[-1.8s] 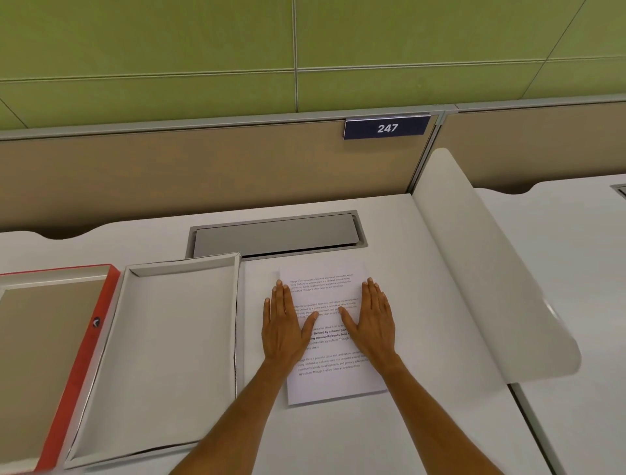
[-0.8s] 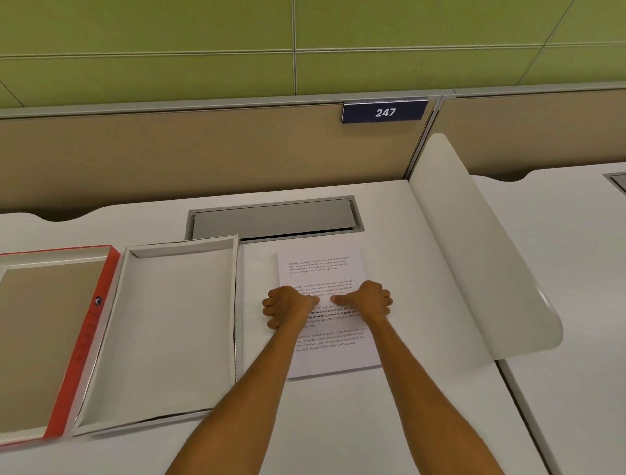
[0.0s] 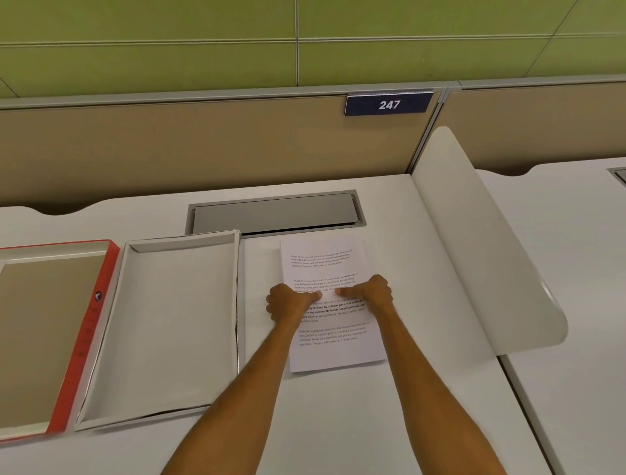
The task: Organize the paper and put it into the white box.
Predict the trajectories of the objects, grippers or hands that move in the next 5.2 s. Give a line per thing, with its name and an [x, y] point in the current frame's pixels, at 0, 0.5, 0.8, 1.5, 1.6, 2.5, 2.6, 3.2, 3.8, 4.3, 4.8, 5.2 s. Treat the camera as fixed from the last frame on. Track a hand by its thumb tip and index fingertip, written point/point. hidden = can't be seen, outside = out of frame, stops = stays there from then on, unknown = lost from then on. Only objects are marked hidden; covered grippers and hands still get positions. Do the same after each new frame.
stack of printed white paper: [330, 301] [331, 301] [339, 278] [351, 270] [351, 271] [338, 275] [332, 286] [227, 315] [157, 321] [158, 320] [164, 318] [168, 319]
left hand: [324, 291]/[296, 294] [322, 291]/[298, 292] [327, 276]/[299, 271] [331, 276]/[303, 260] [332, 278]/[302, 259] [317, 267]/[296, 261] [311, 271]/[292, 266] [210, 303]/[198, 300] [143, 311]/[131, 303] [149, 313]/[136, 307] [154, 313]/[143, 306] [154, 315]/[141, 308]
right hand: [331, 290]/[363, 287] [342, 292]/[361, 288] [357, 272]/[381, 263] [362, 278]/[389, 253] [362, 278]/[390, 251] [354, 261]/[380, 257] [347, 266]/[370, 262] [246, 292]/[272, 285] [177, 301]/[201, 292] [182, 302]/[198, 297] [188, 300]/[204, 294] [194, 303]/[214, 295]

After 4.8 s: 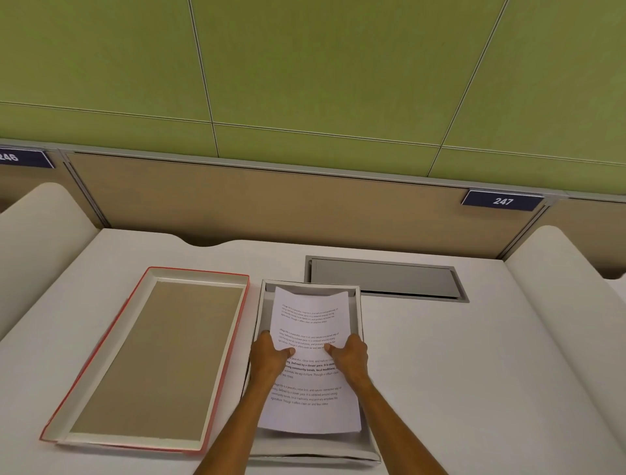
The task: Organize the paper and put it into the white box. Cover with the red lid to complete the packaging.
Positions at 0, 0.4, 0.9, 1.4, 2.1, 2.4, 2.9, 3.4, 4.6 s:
left hand: [293, 351]/[281, 342] [293, 353]/[278, 344] [295, 355]/[275, 343] [296, 352]/[275, 345] [313, 405]/[306, 402] [324, 422]/[317, 409] [323, 415]/[314, 405] [321, 414]/[314, 406] [93, 363]/[83, 366]
right hand: [326, 345]/[340, 342] [327, 348]/[341, 344] [320, 354]/[344, 340] [324, 354]/[344, 344] [321, 310]/[333, 291] [311, 308]/[318, 289] [306, 314]/[313, 298] [307, 315]/[313, 298] [228, 376]/[221, 363]

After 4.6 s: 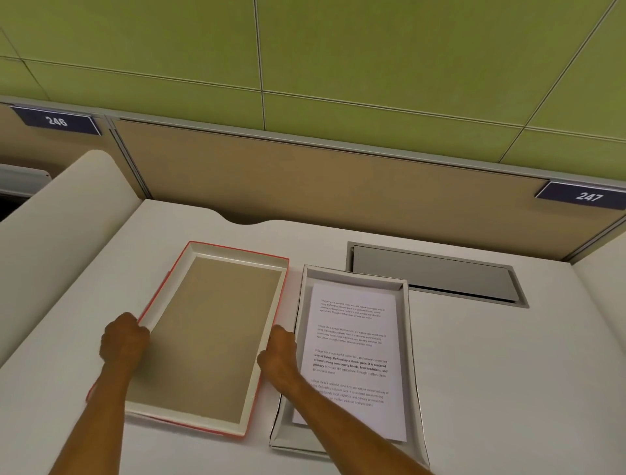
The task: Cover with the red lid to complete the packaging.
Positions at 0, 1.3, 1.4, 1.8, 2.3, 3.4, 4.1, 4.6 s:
red box lid: [203, 331] [250, 326] [258, 326] [324, 333] [353, 356] stops
left hand: [140, 336]/[131, 338] [209, 304]/[209, 309] [214, 309]/[223, 324] [261, 309]/[270, 310] [302, 336]/[290, 319] [313, 335]/[297, 311] [339, 340]/[321, 310] [340, 340]/[321, 310]
right hand: [270, 363]/[264, 350] [259, 272]/[265, 261] [281, 267]/[279, 258] [404, 297]/[397, 304] [426, 340]/[420, 360] [409, 340]/[429, 323] [377, 349]/[399, 322] [378, 349]/[400, 323]

